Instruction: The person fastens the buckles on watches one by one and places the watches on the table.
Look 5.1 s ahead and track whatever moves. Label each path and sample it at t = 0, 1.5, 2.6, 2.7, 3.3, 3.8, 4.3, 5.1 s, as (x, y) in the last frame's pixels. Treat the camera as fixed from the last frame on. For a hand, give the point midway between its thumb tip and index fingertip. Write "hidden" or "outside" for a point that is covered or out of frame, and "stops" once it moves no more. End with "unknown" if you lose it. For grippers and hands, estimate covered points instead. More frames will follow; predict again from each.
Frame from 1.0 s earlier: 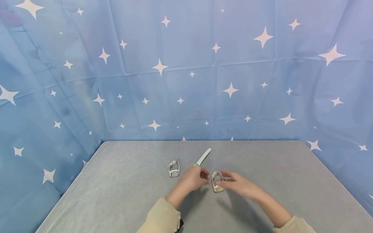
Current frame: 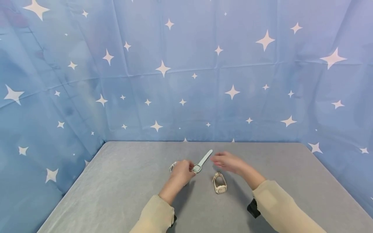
pale mint green watch: (197, 168) (194, 170) (198, 175) (198, 175) (200, 175) (204, 173) (204, 172) (216, 173)
left hand: (199, 171) (198, 178) (195, 176) (195, 176) (191, 181) (193, 181) (202, 179) (203, 169)
right hand: (218, 158) (205, 153) (208, 152) (208, 152) (210, 152) (213, 149) (213, 149) (217, 153)

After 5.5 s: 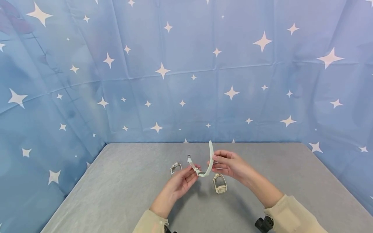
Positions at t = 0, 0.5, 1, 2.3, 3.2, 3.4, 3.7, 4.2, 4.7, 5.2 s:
pale mint green watch: (203, 173) (204, 176) (205, 177) (207, 178) (208, 178) stops
left hand: (199, 167) (196, 165) (195, 162) (196, 162) (201, 165) (202, 166) (204, 168) (206, 169) stops
right hand: (216, 159) (217, 162) (218, 163) (218, 167) (216, 169) (216, 169) (215, 169) (215, 169) (215, 171) (212, 169)

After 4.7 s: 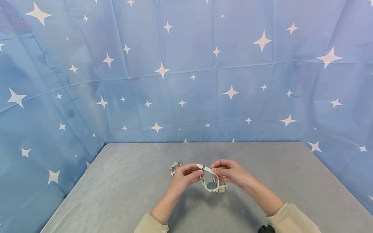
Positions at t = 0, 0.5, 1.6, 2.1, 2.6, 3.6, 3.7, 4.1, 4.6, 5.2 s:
left hand: (207, 170) (207, 169) (206, 171) (204, 170) (202, 168) (200, 168) stops
right hand: (215, 170) (212, 168) (208, 175) (210, 175) (211, 174) stops

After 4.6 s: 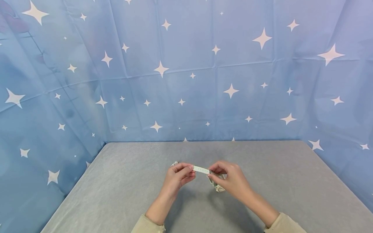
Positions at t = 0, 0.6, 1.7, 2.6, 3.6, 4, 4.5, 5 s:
left hand: (199, 168) (198, 167) (197, 168) (195, 168) (199, 171) (200, 172) (205, 174) (207, 175)

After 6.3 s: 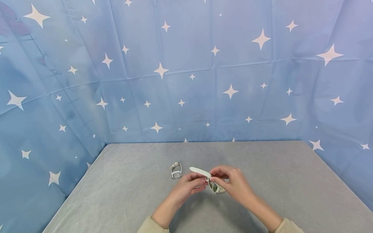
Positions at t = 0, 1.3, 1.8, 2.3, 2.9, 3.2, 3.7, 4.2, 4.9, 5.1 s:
pale mint green watch: (210, 181) (209, 184) (207, 184) (207, 185) (207, 186) (207, 186) (206, 187) stops

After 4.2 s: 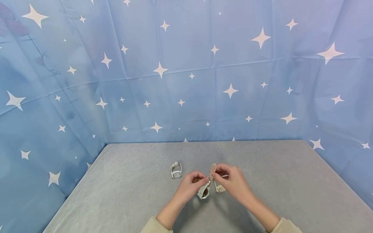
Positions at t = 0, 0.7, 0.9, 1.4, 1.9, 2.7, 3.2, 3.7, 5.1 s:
pale mint green watch: (205, 188) (204, 189) (204, 189) (203, 190) (200, 188) (203, 183) (204, 185) (204, 180) (205, 183)
left hand: (213, 181) (213, 182) (212, 182) (211, 183) (210, 182) (208, 171) (209, 178) (209, 174) (213, 177)

